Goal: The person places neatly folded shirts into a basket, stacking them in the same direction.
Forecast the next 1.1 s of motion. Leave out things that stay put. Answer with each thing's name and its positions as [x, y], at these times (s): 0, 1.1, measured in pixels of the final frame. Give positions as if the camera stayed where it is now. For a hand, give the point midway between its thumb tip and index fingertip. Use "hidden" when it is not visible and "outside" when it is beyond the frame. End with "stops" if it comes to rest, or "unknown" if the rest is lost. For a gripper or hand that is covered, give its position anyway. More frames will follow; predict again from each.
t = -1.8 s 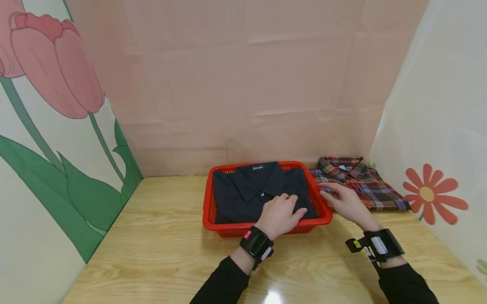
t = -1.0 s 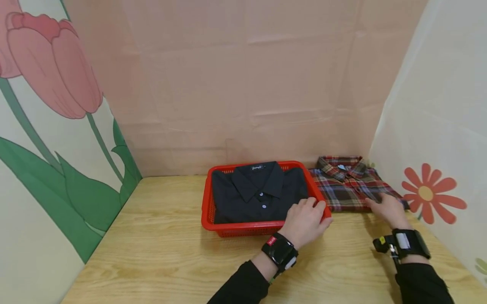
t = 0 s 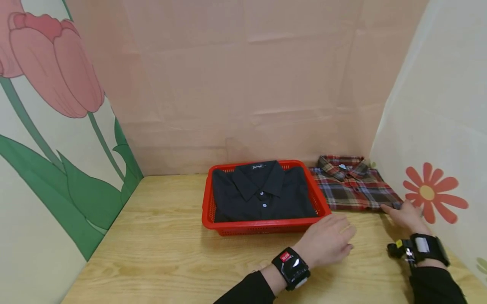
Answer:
left hand: [364, 241] [358, 249]

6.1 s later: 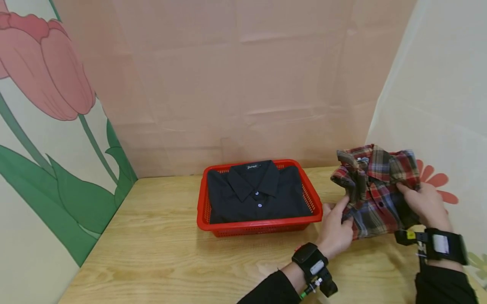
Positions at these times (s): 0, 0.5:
folded red plaid shirt: [377, 192] [369, 184]
left hand: [365, 205] [349, 189]

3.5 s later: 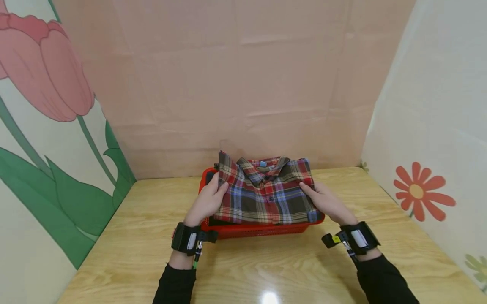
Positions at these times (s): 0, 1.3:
left hand: [237, 175] [230, 182]

